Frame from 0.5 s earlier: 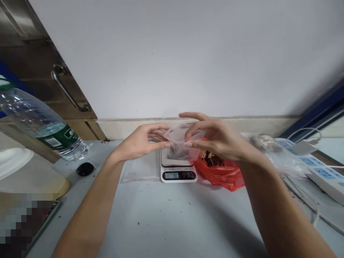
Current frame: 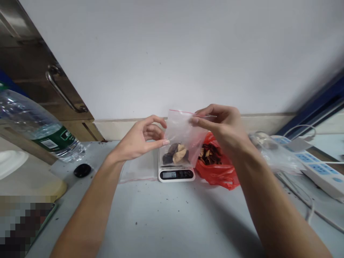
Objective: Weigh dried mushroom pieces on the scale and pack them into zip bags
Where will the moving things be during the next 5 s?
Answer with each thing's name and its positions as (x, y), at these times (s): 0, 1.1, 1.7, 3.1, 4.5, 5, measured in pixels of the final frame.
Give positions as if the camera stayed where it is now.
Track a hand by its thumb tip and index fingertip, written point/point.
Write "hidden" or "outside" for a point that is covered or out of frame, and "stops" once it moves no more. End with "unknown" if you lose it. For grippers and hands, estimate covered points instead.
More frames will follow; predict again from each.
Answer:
clear zip bag with mushroom pieces: (181, 140) (179, 154) (171, 140) (272, 146) stops
small portion of dried mushroom pieces: (175, 154) (175, 164) (162, 150) (265, 137) stops
left hand: (171, 143)/(166, 130) (175, 135)/(175, 142) (154, 119)/(152, 128) (204, 149)/(198, 155) (193, 149)/(192, 154) (192, 148)/(190, 154)
right hand: (187, 120)/(194, 121) (177, 136)/(175, 141) (198, 126)/(210, 132) (214, 158)/(210, 148) (205, 160)/(199, 145) (201, 159)/(191, 143)

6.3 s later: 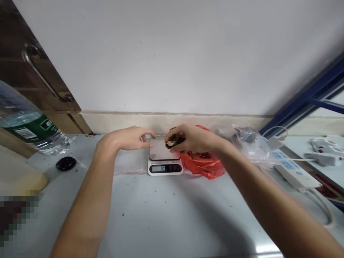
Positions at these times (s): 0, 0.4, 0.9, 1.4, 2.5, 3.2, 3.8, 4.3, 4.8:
clear zip bag: (131, 162) (131, 162) (131, 162) (131, 162) (131, 162) (128, 163) (128, 159) (130, 148) (138, 132)
handful of dried mushroom pieces: (174, 140) (159, 146) (161, 143) (163, 146) stops
left hand: (154, 144)/(153, 137) (147, 142)/(147, 135) (148, 147)/(149, 143) (151, 149)/(151, 149) (137, 163)/(135, 156) (130, 166)/(132, 167) (130, 158)/(130, 162) (129, 143)/(134, 147) (140, 129)/(141, 128)
right hand: (173, 150)/(166, 146) (163, 151)/(155, 149) (164, 147)/(157, 144) (166, 139)/(157, 140) (194, 144)/(189, 146) (191, 135)/(188, 131) (171, 143)/(170, 143) (181, 132)/(179, 130) (193, 135)/(190, 131)

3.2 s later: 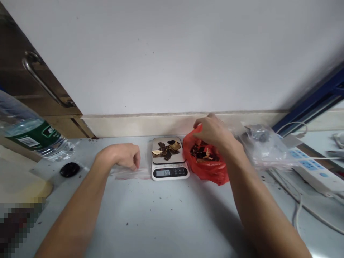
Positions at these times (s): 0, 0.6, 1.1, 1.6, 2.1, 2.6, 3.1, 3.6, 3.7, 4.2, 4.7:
clear zip bag: (131, 168) (130, 165) (132, 153) (138, 137) (149, 136) (148, 135) (157, 140) (140, 147) (140, 147) (145, 149) (148, 149)
left hand: (132, 172)/(135, 172) (133, 163)/(133, 167) (131, 148)/(136, 151) (141, 132)/(142, 131) (148, 133)/(144, 133) (148, 128)/(148, 127) (166, 160)/(168, 116) (147, 158)/(147, 136) (149, 159)/(149, 138) (152, 161)/(154, 144) (158, 162)/(156, 149)
right hand: (197, 136)/(193, 131) (175, 145)/(173, 146) (186, 134)/(183, 132) (199, 136)/(195, 132) (167, 132)/(160, 128) (156, 135)/(153, 140) (148, 138)/(155, 137) (166, 159)/(162, 143) (165, 158)/(164, 147) (174, 150)/(166, 146) (169, 145)/(161, 142)

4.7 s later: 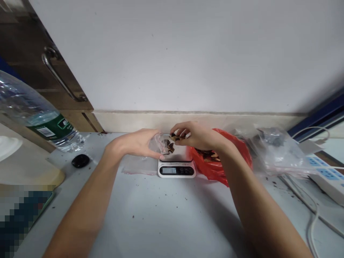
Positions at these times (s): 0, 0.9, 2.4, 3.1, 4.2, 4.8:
clear zip bag: (156, 145) (145, 140) (142, 148) (177, 138) (177, 142) (184, 145)
handful of dried mushroom pieces: (171, 142) (167, 144) (132, 155) (178, 149) (169, 153) (180, 153)
left hand: (166, 159)/(164, 146) (155, 147)/(151, 133) (150, 154)/(153, 145) (162, 130)/(157, 127) (170, 121)/(168, 126) (173, 126)/(171, 132)
right hand: (176, 143)/(168, 139) (166, 149)/(163, 144) (172, 140)/(156, 140) (173, 127)/(183, 126) (178, 128)/(180, 127) (175, 129)/(178, 136)

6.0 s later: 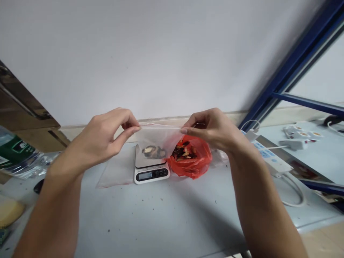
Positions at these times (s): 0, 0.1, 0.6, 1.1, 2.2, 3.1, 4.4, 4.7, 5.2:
clear zip bag: (158, 142) hidden (279, 109) (252, 134) (230, 138) stops
handful of dried mushroom pieces: (154, 152) (161, 151) (218, 123) hidden (223, 136) stops
left hand: (138, 128)/(135, 132) (149, 123)/(146, 128) (219, 107)/(225, 103) (201, 139)/(203, 141) (165, 145)/(168, 148) (171, 149)/(175, 147) (180, 174)/(181, 178) (180, 163)/(175, 172) (168, 154)/(174, 158)
right hand: (175, 132)/(185, 137) (186, 135)/(196, 139) (237, 103)/(220, 99) (230, 138)/(222, 128) unknown

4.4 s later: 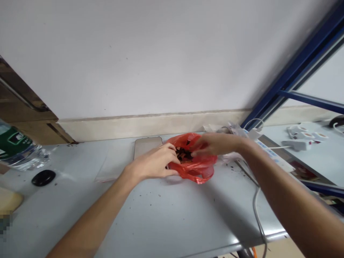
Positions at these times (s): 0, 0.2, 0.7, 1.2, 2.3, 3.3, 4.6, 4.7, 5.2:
red plastic bag of dried mushrooms: (191, 158) (187, 149) (189, 148) (190, 147) (190, 151) (172, 151) stops
handful of dried mushroom pieces: hidden hidden hidden hidden (183, 148) (146, 146) (148, 151) stops
left hand: (179, 172)/(179, 175) (179, 160)/(174, 169) (167, 151)/(173, 155) (166, 153)/(174, 156) (169, 153)/(176, 155) (123, 160)/(128, 154) (112, 178)/(113, 177) (111, 175)/(113, 177) (114, 176)/(116, 176)
right hand: (195, 157)/(196, 162) (192, 135)/(184, 130) (181, 154)/(183, 152) (184, 155)/(180, 148) (190, 151)/(179, 150) (153, 148)/(142, 150) (150, 145)/(149, 139) (159, 141)/(158, 141) unknown

